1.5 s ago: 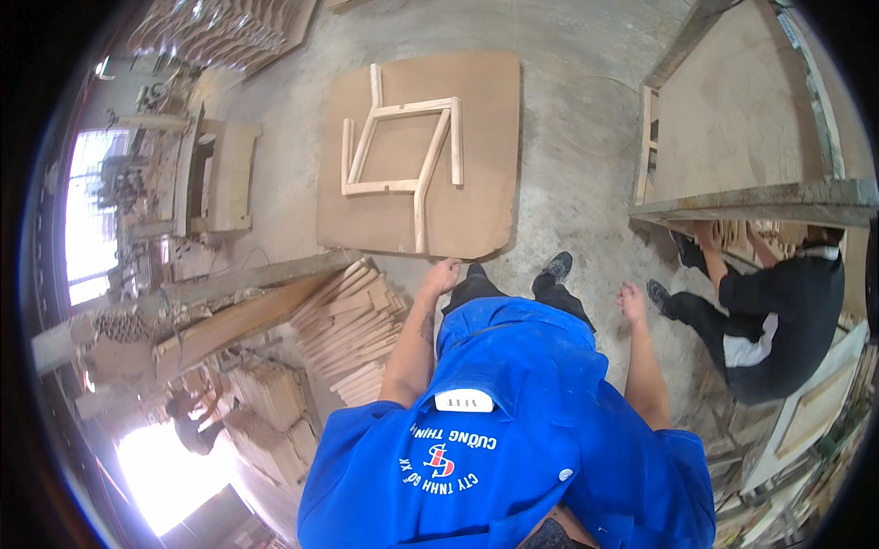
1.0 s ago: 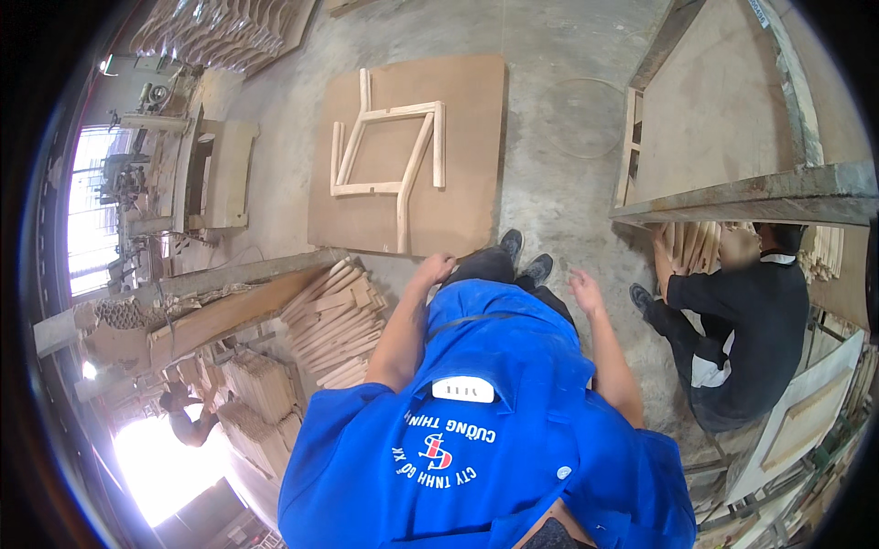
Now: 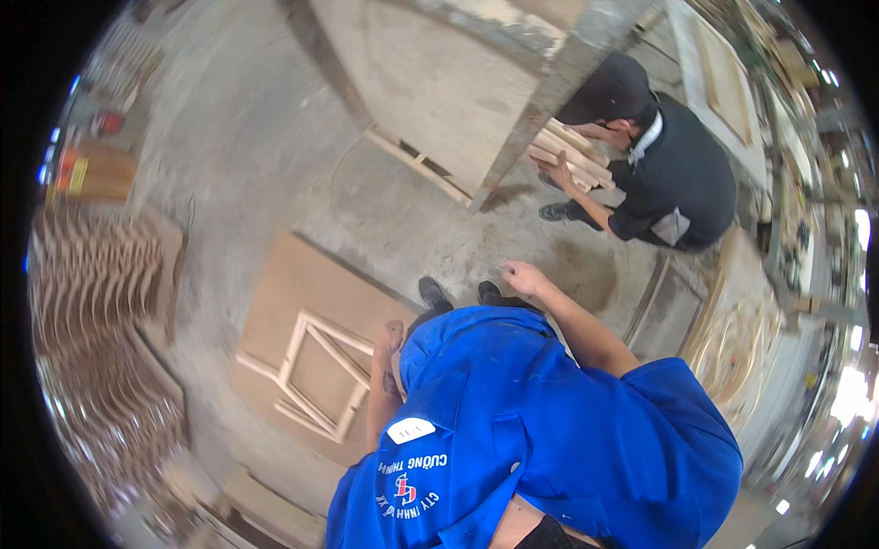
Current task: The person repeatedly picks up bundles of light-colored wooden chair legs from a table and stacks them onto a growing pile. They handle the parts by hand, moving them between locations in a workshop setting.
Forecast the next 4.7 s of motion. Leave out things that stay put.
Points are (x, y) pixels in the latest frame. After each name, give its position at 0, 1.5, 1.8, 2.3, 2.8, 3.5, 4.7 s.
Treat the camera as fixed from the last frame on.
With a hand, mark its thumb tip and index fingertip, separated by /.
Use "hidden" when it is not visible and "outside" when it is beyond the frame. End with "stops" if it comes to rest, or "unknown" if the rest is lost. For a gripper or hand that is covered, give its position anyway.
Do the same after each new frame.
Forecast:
left hand: (407, 317)/(408, 322) (502, 230)/(497, 228) (537, 187)/(529, 189) (537, 149)/(527, 157) (541, 164)/(536, 170) (521, 133)/(517, 141) (464, 107)/(462, 135)
right hand: (505, 275)/(504, 266) (552, 226)/(549, 221) (595, 170)/(591, 170) (534, 107)/(522, 109) (556, 90)/(546, 93) (510, 55)/(500, 48) (475, 78)/(481, 70)

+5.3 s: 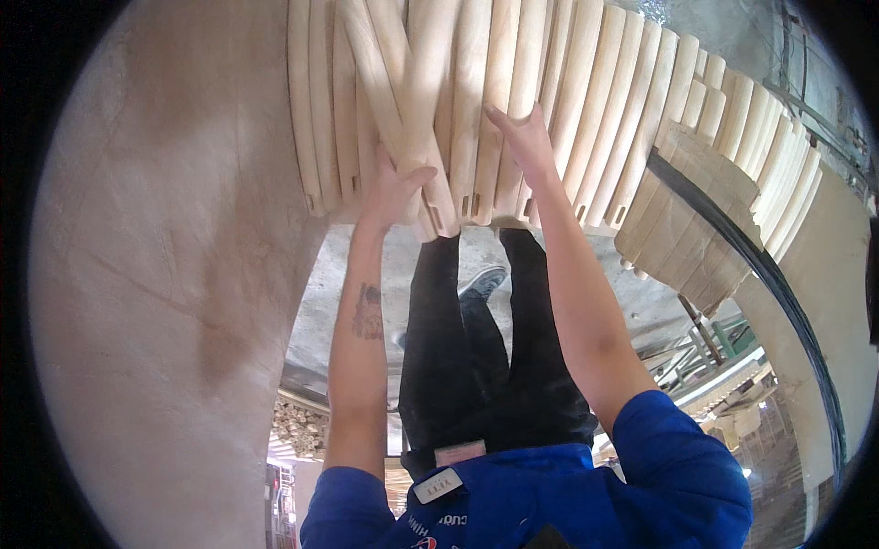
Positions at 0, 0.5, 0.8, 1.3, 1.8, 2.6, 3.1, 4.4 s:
bundle of light wooden chair legs: (446, 117) (466, 105) (450, 111) (468, 437) (391, 488) (266, 490) (266, 489) (280, 457)
left hand: (430, 174)/(396, 144) (428, 144)/(414, 135) (423, 162)/(423, 156) (470, 428)/(476, 383) (423, 464)/(425, 434) (280, 477)/(281, 457) (276, 481)/(277, 466) (281, 441)/(284, 443)
right hand: (488, 108)/(521, 103) (495, 112)/(478, 116) (482, 139)/(473, 133) (502, 358)/(497, 337) (392, 436)/(410, 419) (256, 465)/(266, 448) (260, 470)/(267, 459) (275, 437)/(271, 431)

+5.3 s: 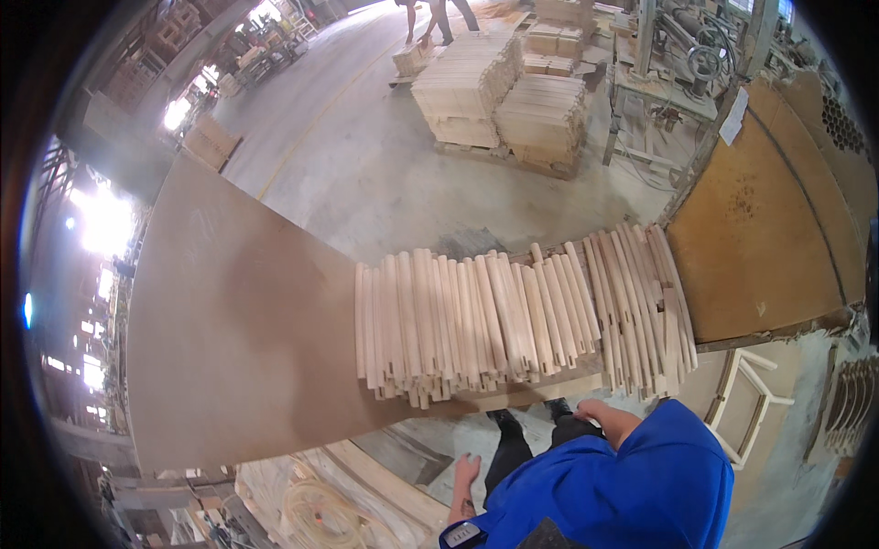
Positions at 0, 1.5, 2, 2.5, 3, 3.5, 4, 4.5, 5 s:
left hand: (486, 447)/(470, 443) (667, 543)/(668, 534) outside outside outside outside outside outside outside
right hand: (573, 416)/(580, 414) (569, 545)/(562, 542) outside outside outside outside outside outside outside

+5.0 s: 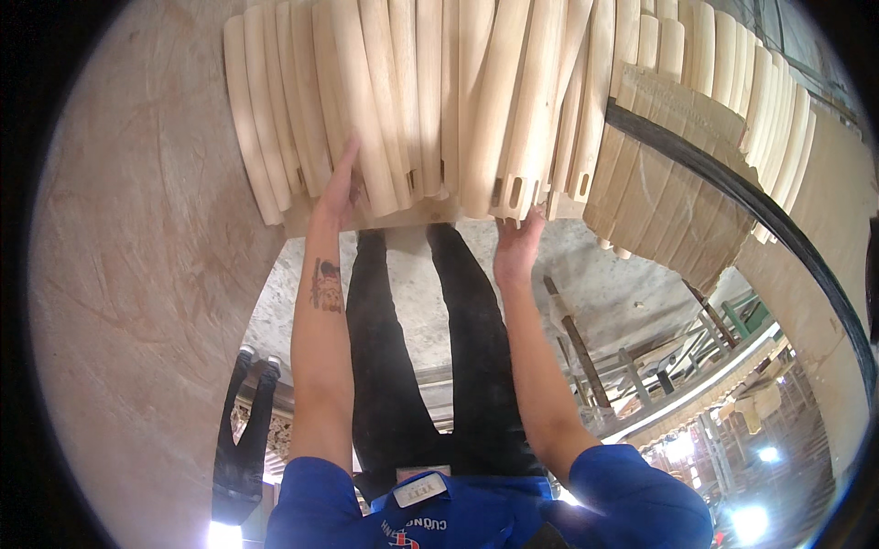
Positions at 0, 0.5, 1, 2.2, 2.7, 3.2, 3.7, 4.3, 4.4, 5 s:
bundle of light wooden chair legs: (453, 103) (457, 86) (463, 72) (466, 79) (446, 70) (415, 83) (418, 85) (384, 116) (381, 165) (349, 442)
left hand: (357, 134)/(364, 136) (396, 92)/(387, 86) (430, 154)/(406, 128) (457, 82)/(413, 68) (404, 40)/(337, 25) (385, 118)/(342, 95) (393, 106)/(353, 97) (365, 170)/(363, 147) (371, 252)/(365, 218) (342, 466)/(379, 451)
right hand: (536, 206)/(530, 188) (525, 118)/(545, 121) (524, 107)/(541, 107) (506, 113)/(525, 88) (485, 117)/(523, 79) (439, 116)/(509, 68) (443, 113)/(486, 74) (381, 199)/(429, 138) (387, 287)/(423, 212) (341, 479)/(359, 467)

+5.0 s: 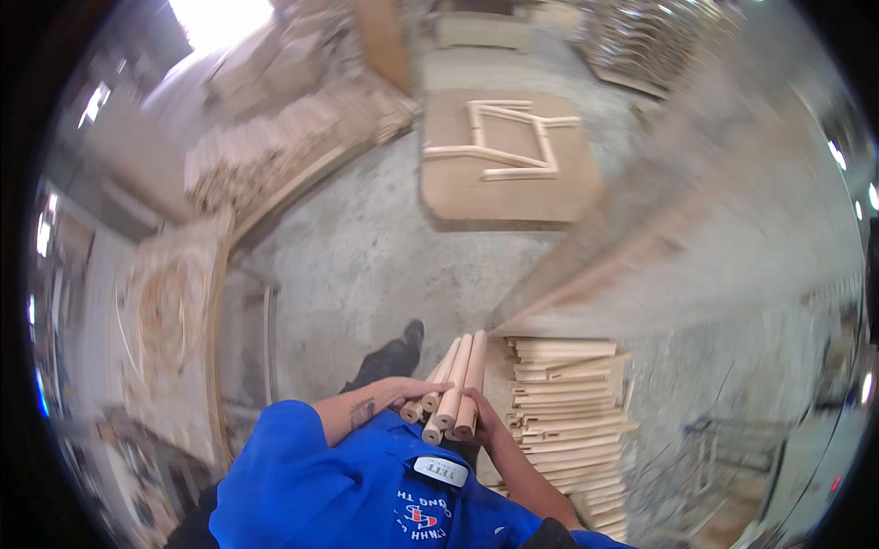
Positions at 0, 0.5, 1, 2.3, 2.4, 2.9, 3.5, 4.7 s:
bundle of light wooden chair legs: (453, 384) (349, 269) (278, 124) (290, 125) (288, 127) hidden hidden hidden
left hand: (455, 383)/(449, 407) (344, 272)/(356, 297) (267, 129)/(271, 141) (288, 147)/(281, 150) (294, 146)/(292, 153) (302, 179)/(305, 192) (380, 119)/(384, 125) (447, 195)/(451, 199)
right hand: (466, 388)/(445, 393) (349, 266)/(348, 281) (267, 114)/(276, 120) (294, 130)/(295, 122) (311, 137)/(312, 134) (325, 129)/(330, 130) (268, 218)/(269, 229) (371, 295)/(376, 304)

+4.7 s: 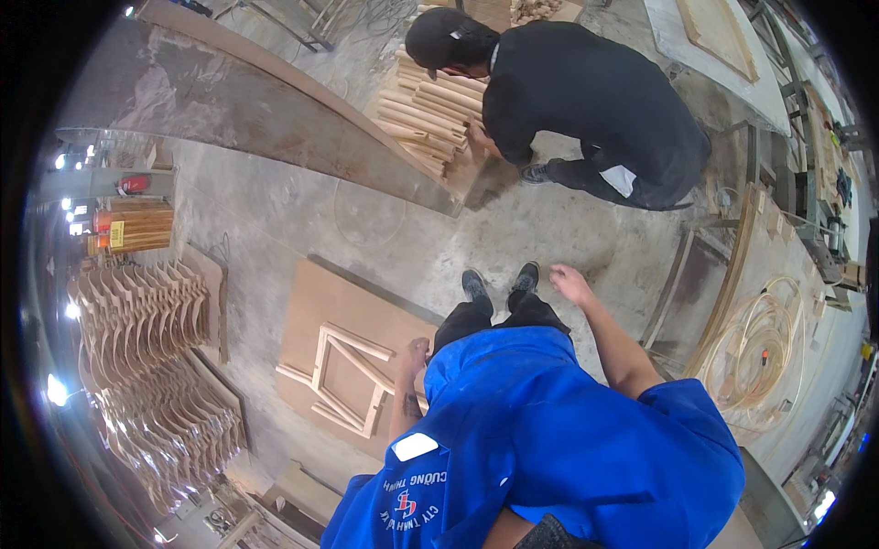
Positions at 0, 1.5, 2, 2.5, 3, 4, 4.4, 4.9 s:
bundle of light wooden chair legs: hidden hidden hidden (427, 111) (427, 111) (430, 147) (418, 148) (442, 152)
slotted light wooden chair leg: hidden hidden hidden (501, 126) (501, 126) (485, 142) (472, 140) (472, 140)
left hand: (432, 330)/(431, 328) (417, 287)/(419, 289) (418, 293)/(414, 289) (462, 242)/(462, 241) (490, 163)/(482, 167) (382, 96)/(371, 101) (384, 95)/(378, 100) (403, 101)/(397, 105)
right hand: (554, 275)/(554, 266) (525, 286)/(530, 280) (488, 290)/(506, 291) (456, 258)/(461, 238) (570, 162)/(558, 159) (522, 135)/(523, 143) (501, 145)/(508, 147) (510, 153)/(498, 156)

